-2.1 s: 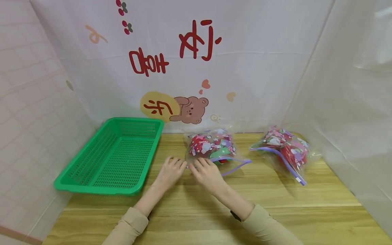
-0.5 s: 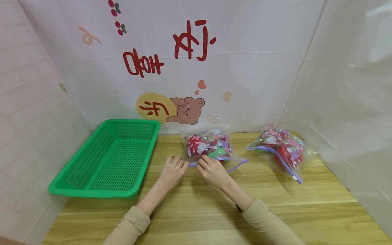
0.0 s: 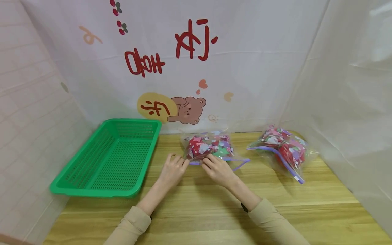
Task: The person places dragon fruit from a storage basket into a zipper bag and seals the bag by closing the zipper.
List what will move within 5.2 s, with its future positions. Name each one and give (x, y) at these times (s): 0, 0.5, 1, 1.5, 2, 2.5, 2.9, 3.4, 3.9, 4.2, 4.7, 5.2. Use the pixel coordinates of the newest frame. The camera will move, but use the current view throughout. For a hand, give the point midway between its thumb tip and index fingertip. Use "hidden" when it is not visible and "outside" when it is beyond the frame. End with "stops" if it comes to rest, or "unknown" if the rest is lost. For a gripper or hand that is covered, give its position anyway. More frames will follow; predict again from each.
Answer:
left hand: (185, 163) (185, 168) (183, 170) (183, 170) (182, 171) (182, 168) (183, 169) (181, 168) (180, 170) (180, 170) stops

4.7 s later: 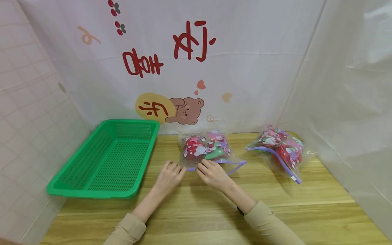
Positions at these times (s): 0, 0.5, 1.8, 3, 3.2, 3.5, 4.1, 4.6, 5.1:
left hand: (182, 171) (182, 171) (180, 173) (193, 172) stops

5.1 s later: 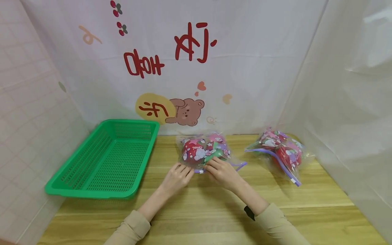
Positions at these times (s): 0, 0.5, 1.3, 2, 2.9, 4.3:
left hand: (192, 171) (194, 172) (195, 171) (193, 172) (191, 171) (203, 172)

